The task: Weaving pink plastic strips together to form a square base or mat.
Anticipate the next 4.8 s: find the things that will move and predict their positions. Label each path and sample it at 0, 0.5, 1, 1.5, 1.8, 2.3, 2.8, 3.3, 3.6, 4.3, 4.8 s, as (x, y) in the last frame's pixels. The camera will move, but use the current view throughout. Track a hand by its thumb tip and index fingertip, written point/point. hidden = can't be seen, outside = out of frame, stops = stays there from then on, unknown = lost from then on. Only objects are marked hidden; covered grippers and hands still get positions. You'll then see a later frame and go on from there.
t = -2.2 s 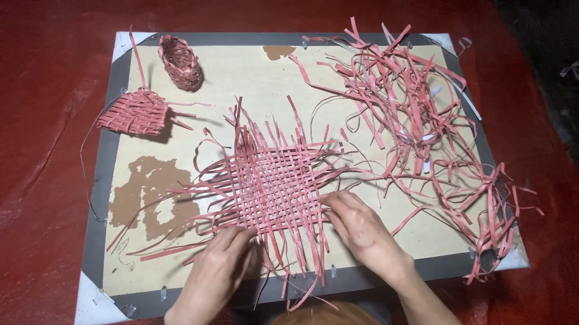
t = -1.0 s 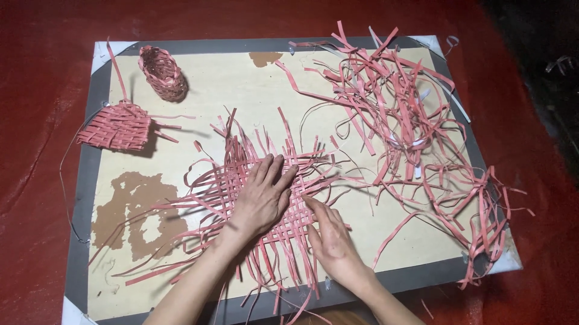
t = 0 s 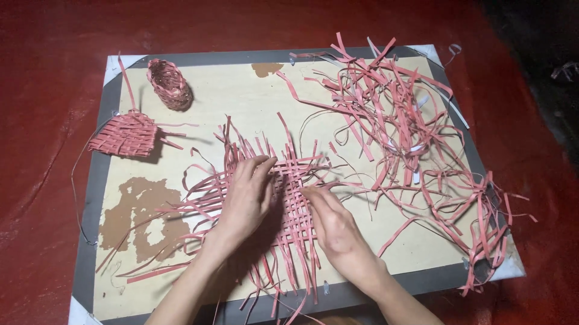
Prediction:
left hand: (273, 183)/(276, 162) (275, 185)/(269, 165) (273, 186)/(270, 166) (254, 189)/(243, 169) (254, 189)/(243, 169) (253, 189)/(241, 168) (253, 190)/(242, 170) (234, 187)/(236, 159) (281, 213)/(278, 185) (295, 223)/(287, 189) (294, 205)/(295, 176)
right hand: (314, 209)/(299, 191) (285, 192)/(278, 164) (286, 191)/(278, 166) (283, 193)/(277, 166) (283, 195)/(269, 162) (285, 194)/(262, 166) (281, 193)/(262, 167) (311, 178)/(284, 154) (308, 209)/(285, 199) (318, 226)/(311, 216) (308, 227)/(308, 204)

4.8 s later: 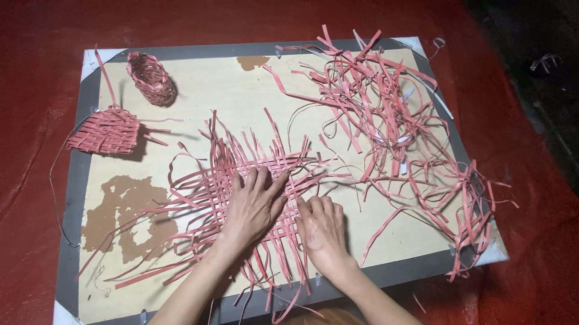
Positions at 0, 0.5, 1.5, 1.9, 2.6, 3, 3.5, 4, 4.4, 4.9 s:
square woven pink mat: (256, 201) (255, 200) (260, 191) stops
long pink plastic strip: hidden hidden hidden hidden hidden hidden hidden (430, 130) (447, 66) (440, 54)
left hand: (285, 197)/(285, 168) (283, 196)/(289, 169) (291, 203)/(295, 181) (287, 208)/(290, 184) (279, 217)/(282, 196) (283, 218)/(286, 197) (284, 221)/(288, 199) stops
right hand: (299, 218)/(299, 195) (298, 219)/(297, 196) (396, 104)/(395, 101) (426, 111)/(418, 106) (403, 72)/(393, 75) (408, 98)/(424, 123) (447, 101)/(452, 99) (427, 138)/(429, 135) (448, 93)/(447, 92) (439, 73)/(437, 67)

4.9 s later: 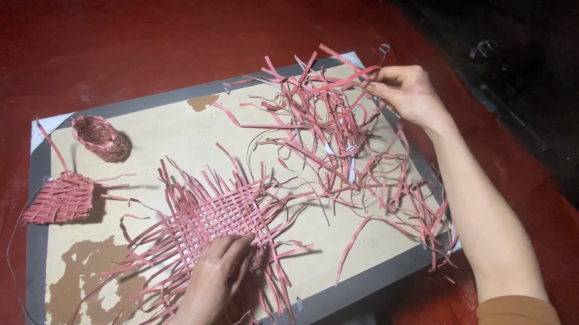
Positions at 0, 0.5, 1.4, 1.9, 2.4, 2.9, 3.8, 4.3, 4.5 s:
square woven pink mat: (220, 232) (219, 230) (219, 232) (218, 232) (213, 248) (213, 248) (224, 244) (230, 237) (229, 236)
long pink plastic strip: (364, 72) (358, 54) (352, 84) (375, 69) (236, 291) (216, 242) (234, 171) (236, 171) (236, 183)
left hand: (250, 259)/(252, 235) (249, 259)/(250, 238) (249, 262)/(249, 242) (245, 263)/(245, 236) (174, 323)/(177, 300) outside/(101, 293) (230, 178)/(232, 173) (225, 182)/(232, 178) (225, 193)/(234, 184)
right hand: (367, 89)/(364, 84) (344, 66)/(345, 64) (366, 80)/(356, 86) (387, 79)/(375, 74) (261, 284)/(277, 286) (242, 245)/(252, 246) (233, 225)/(230, 222) (255, 202)/(245, 199) (260, 198)/(251, 190)

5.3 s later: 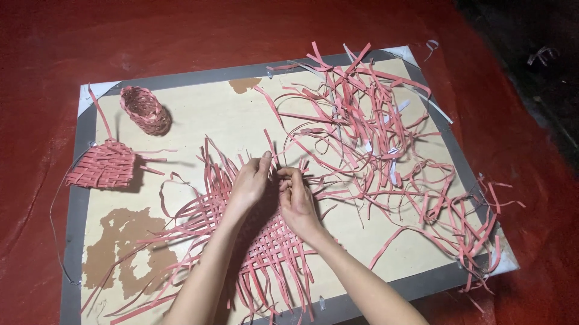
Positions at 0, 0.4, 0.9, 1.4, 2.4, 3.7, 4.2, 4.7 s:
long pink plastic strip: (274, 172) (270, 157) (267, 154) (265, 152) (274, 175) stops
left hand: (271, 153)/(270, 166) (281, 158)/(270, 167) (278, 172)/(276, 171) (261, 171)/(272, 165) (264, 178)/(270, 176) (259, 179)/(267, 174) (260, 185)/(268, 178) (259, 184)/(267, 177)
right hand: (290, 193)/(281, 174) (289, 192)/(282, 173) (287, 194)/(282, 173) (286, 192)/(279, 175) (286, 197)/(275, 179) (306, 197)/(290, 177) (302, 197)/(290, 182) (304, 193)/(290, 181)

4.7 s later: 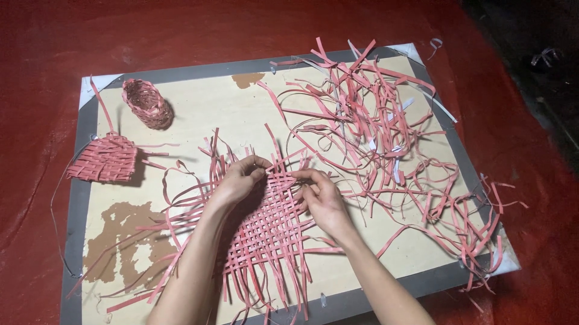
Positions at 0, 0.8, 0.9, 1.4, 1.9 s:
right hand: (308, 189)/(293, 177) (295, 182)/(281, 168) (298, 180)/(287, 165) (310, 176)/(307, 154) (312, 173)/(307, 152)

